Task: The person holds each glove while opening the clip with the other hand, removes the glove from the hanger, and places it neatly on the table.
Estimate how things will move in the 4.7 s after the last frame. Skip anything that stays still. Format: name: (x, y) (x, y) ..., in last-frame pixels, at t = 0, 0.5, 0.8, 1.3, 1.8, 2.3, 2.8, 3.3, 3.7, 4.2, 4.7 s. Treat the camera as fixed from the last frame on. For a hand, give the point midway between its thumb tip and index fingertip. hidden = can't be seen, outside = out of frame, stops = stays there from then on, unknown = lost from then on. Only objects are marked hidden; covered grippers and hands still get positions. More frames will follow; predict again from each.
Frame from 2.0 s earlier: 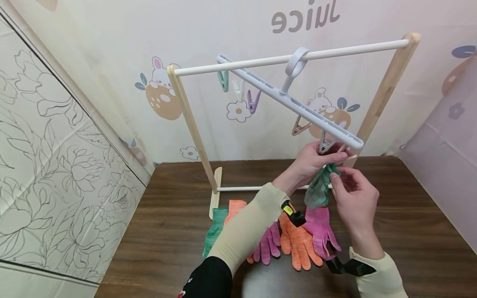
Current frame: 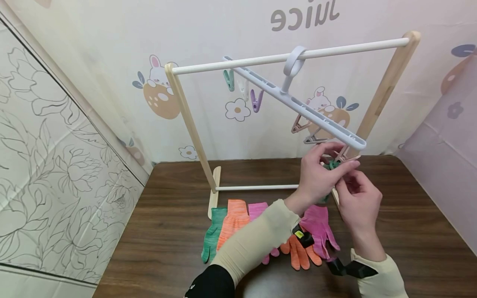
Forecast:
green knit glove: (330, 168) (331, 167) (332, 194) (329, 195) (328, 203) (339, 214) (348, 232) (350, 237) (349, 239) stops
pale lavender clip hanger: (289, 99) (284, 101) (279, 99) (278, 101) (278, 102) (281, 103) (281, 102) (281, 102) (281, 102) (282, 103) (293, 105)
pale pink hanger clip: (342, 155) (340, 154) (338, 154) (338, 152) (345, 153) (347, 154) (346, 154) (346, 154) (346, 154) (345, 154) (369, 142)
left hand: (359, 154) (358, 154) (355, 154) (354, 152) (359, 154) (361, 151) (361, 152) (360, 153) (359, 153) (360, 152) (338, 160)
right hand: (348, 173) (350, 173) (354, 172) (350, 175) (351, 183) (361, 193) (363, 207) (362, 208) (359, 209) (360, 209) (356, 207)

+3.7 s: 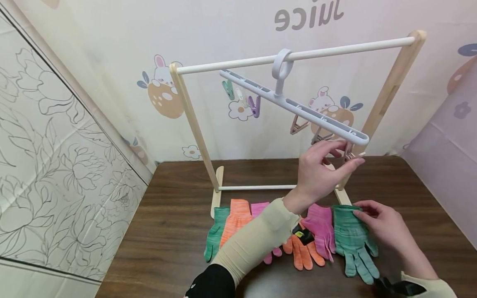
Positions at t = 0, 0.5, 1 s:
pale lavender clip hanger: (285, 102) (285, 102) (297, 105)
pale pink hanger clip: (350, 154) (349, 154) (374, 142)
left hand: (364, 153) (364, 152) (342, 160)

